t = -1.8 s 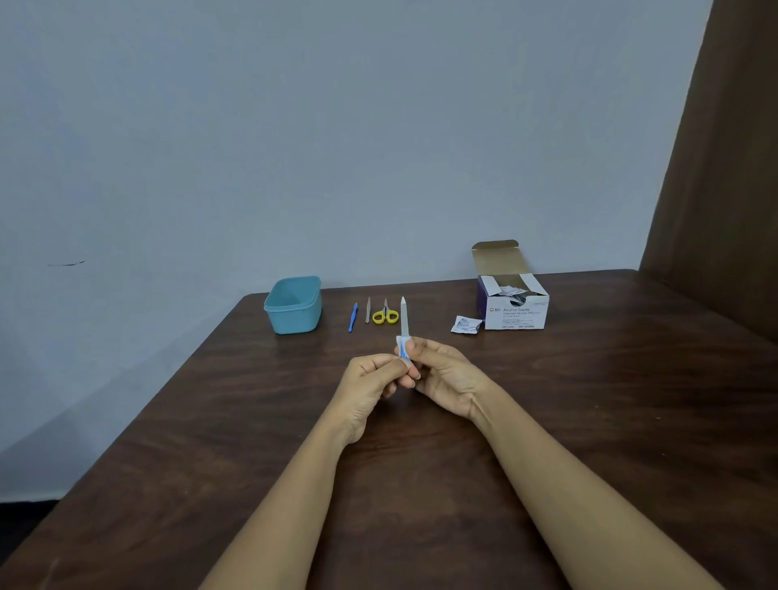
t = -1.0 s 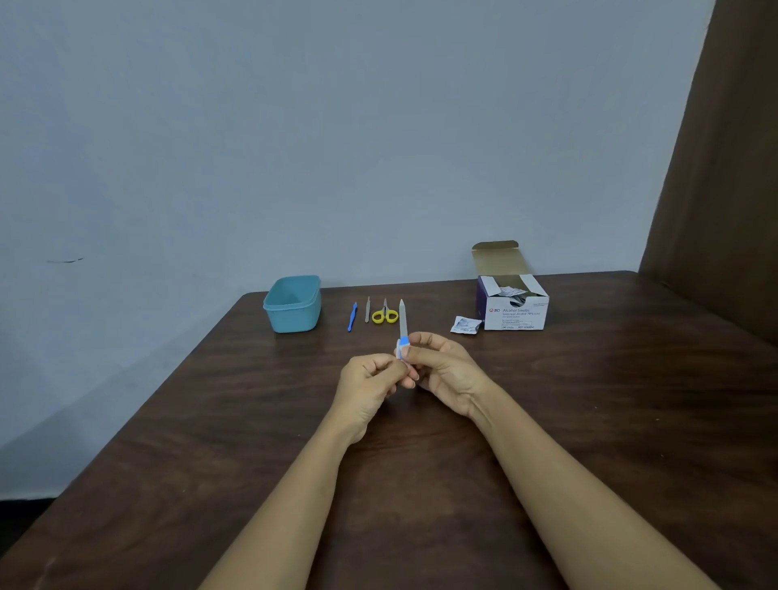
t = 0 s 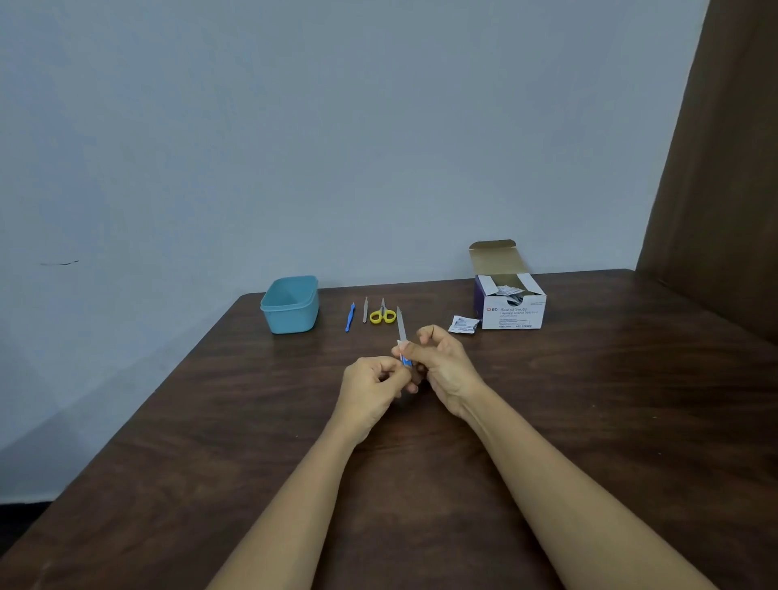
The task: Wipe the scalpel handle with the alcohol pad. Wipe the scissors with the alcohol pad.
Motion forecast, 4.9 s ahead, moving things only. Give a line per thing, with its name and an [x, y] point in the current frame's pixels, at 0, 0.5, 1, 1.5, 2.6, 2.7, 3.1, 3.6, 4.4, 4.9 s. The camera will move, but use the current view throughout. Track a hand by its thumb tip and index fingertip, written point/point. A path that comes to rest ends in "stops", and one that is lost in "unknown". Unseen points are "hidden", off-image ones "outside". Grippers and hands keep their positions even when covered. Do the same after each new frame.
blue-handled metal scalpel-like tool: [402, 341] [387, 350] [373, 345] [386, 353] [388, 355] [387, 354] [370, 340] [309, 291] hidden hidden
white alcohol pad: [401, 347] [390, 358] [383, 368] [388, 360] [390, 357] [388, 358] [383, 358] [381, 339] [363, 312] [364, 312]
left hand: [407, 370]/[419, 383] [385, 340]/[395, 340] [372, 335]/[381, 332] [387, 344]/[395, 343] [388, 344]/[394, 344] [387, 341]/[394, 343] [371, 332]/[379, 332] [305, 278]/[307, 278] [290, 279]/[280, 277] [289, 294]/[287, 295]
right hand: [399, 346]/[423, 344] [384, 360]/[414, 345] [381, 375]/[405, 353] [382, 363]/[408, 349] [384, 358]/[408, 350] [383, 364]/[408, 350] [377, 364]/[403, 353] [376, 340]/[402, 335] [358, 314]/[377, 317] [359, 313]/[378, 315]

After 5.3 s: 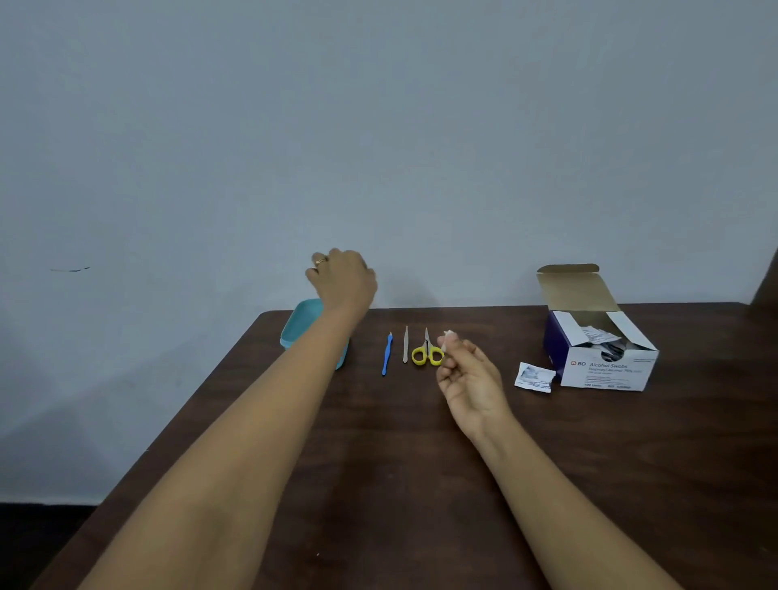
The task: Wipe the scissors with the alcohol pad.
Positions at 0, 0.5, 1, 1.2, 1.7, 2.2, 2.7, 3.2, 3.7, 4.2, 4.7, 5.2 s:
white alcohol pad: [449, 336] [478, 333] [482, 333] [483, 342] [483, 401] [488, 428] [515, 410] [490, 424] [493, 413] [521, 402] [514, 399] [512, 398]
yellow-handled scissors: [427, 347] [440, 352] [445, 336] [447, 327] [473, 372] [471, 398] [458, 399] [441, 400] [447, 388] [431, 381] [506, 405] [498, 399]
left hand: [361, 267]/[351, 268] [445, 349]/[422, 339] [437, 349]/[434, 353] [437, 334]/[437, 340] [451, 397]/[463, 394] [448, 419]/[462, 419] [381, 399]/[412, 403] [369, 389]/[399, 400] [473, 419]/[482, 426] [457, 418]/[469, 429] [492, 441]/[497, 458] [488, 438]/[492, 448]
right hand: [443, 340]/[458, 344] [473, 330]/[481, 335] [477, 332]/[486, 338] [478, 340]/[493, 348] [474, 399]/[501, 406] [477, 429]/[506, 431] [505, 412]/[531, 418] [482, 430]/[510, 433] [483, 419]/[513, 425] [511, 405]/[535, 404] [514, 403]/[516, 395] [514, 401]/[515, 392]

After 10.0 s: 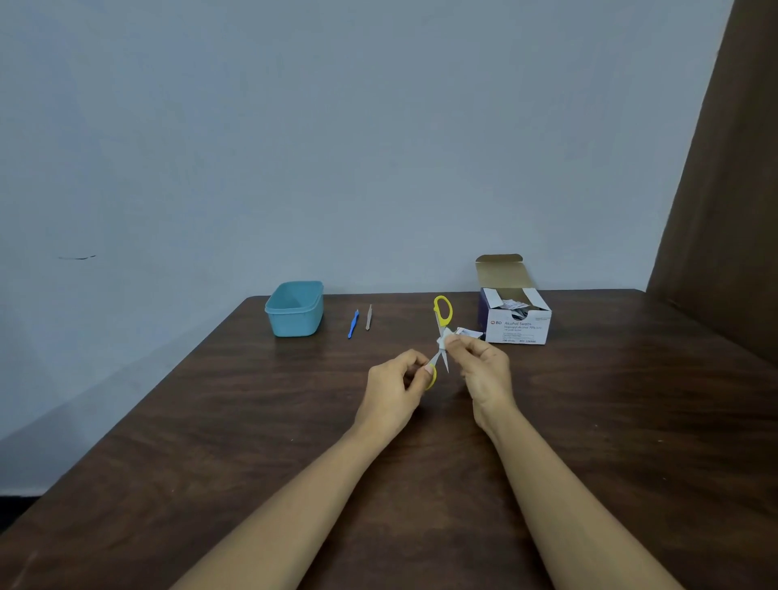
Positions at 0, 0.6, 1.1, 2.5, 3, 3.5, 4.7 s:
white alcohol pad: [446, 338] [450, 336] [453, 337] [463, 335] [460, 334] [451, 337] [434, 352]
right hand: [447, 337]/[442, 337] [445, 340]/[446, 337] [450, 337]/[449, 335] [461, 335]/[458, 331] [461, 334]/[456, 332] [448, 336]/[447, 338] [436, 348]/[430, 354]

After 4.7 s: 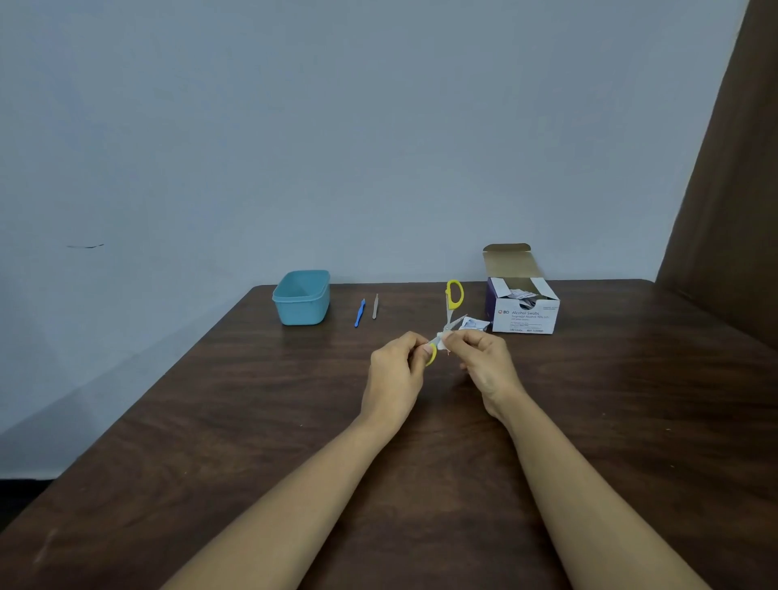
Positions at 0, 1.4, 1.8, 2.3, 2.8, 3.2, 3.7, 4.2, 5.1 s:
white alcohol pad: [442, 341] [447, 343] [444, 346] [442, 344] [433, 342] [454, 327] [477, 315] [473, 314] [452, 299]
yellow-handled scissors: [447, 326] [446, 330] [445, 327] [441, 322] [424, 314] [437, 317] [447, 327] [436, 332] [418, 324]
left hand: [425, 344]/[428, 353] [432, 350]/[432, 356] [425, 345]/[426, 352] [422, 342]/[426, 349] [411, 337]/[418, 346] [416, 338]/[422, 343] [415, 340]/[424, 347] [400, 335]/[410, 338] [381, 320]/[389, 326]
right hand: [444, 337]/[439, 343] [442, 344]/[439, 348] [444, 337]/[439, 350] [443, 335]/[437, 346] [433, 342]/[434, 340] [453, 327]/[453, 329] [474, 317]/[473, 320] [468, 318]/[471, 319] [445, 301]/[441, 303]

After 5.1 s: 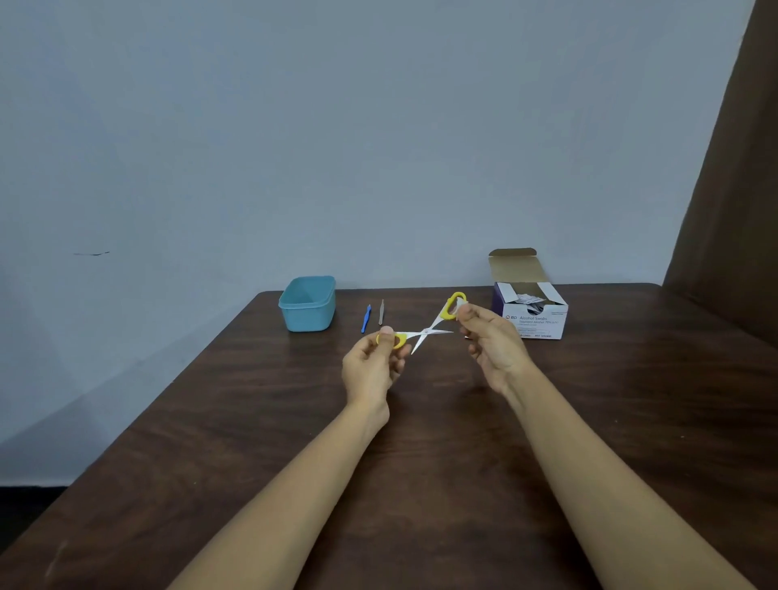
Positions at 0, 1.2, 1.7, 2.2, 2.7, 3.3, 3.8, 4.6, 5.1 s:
white alcohol pad: [461, 305] [419, 343] [440, 363] [441, 363] [426, 343] [440, 319] [461, 323] [464, 370] [441, 332]
yellow-handled scissors: [427, 331] [415, 349] [418, 347] [415, 346] [422, 349] [434, 349] [420, 342] [427, 358] [430, 294]
left hand: [389, 327]/[397, 334] [395, 331]/[398, 338] [396, 330]/[398, 335] [393, 328]/[396, 334] [405, 331]/[408, 337] [403, 330]/[407, 341] [383, 329]/[388, 335] [395, 327]/[398, 329] [395, 327]/[408, 337]
right hand: [454, 308]/[449, 310] [413, 345]/[419, 344] [439, 365]/[443, 364] [438, 362]/[441, 363] [420, 345]/[424, 343] [433, 318]/[427, 321] [456, 317]/[451, 326] [462, 372]/[477, 375] [436, 333]/[436, 338]

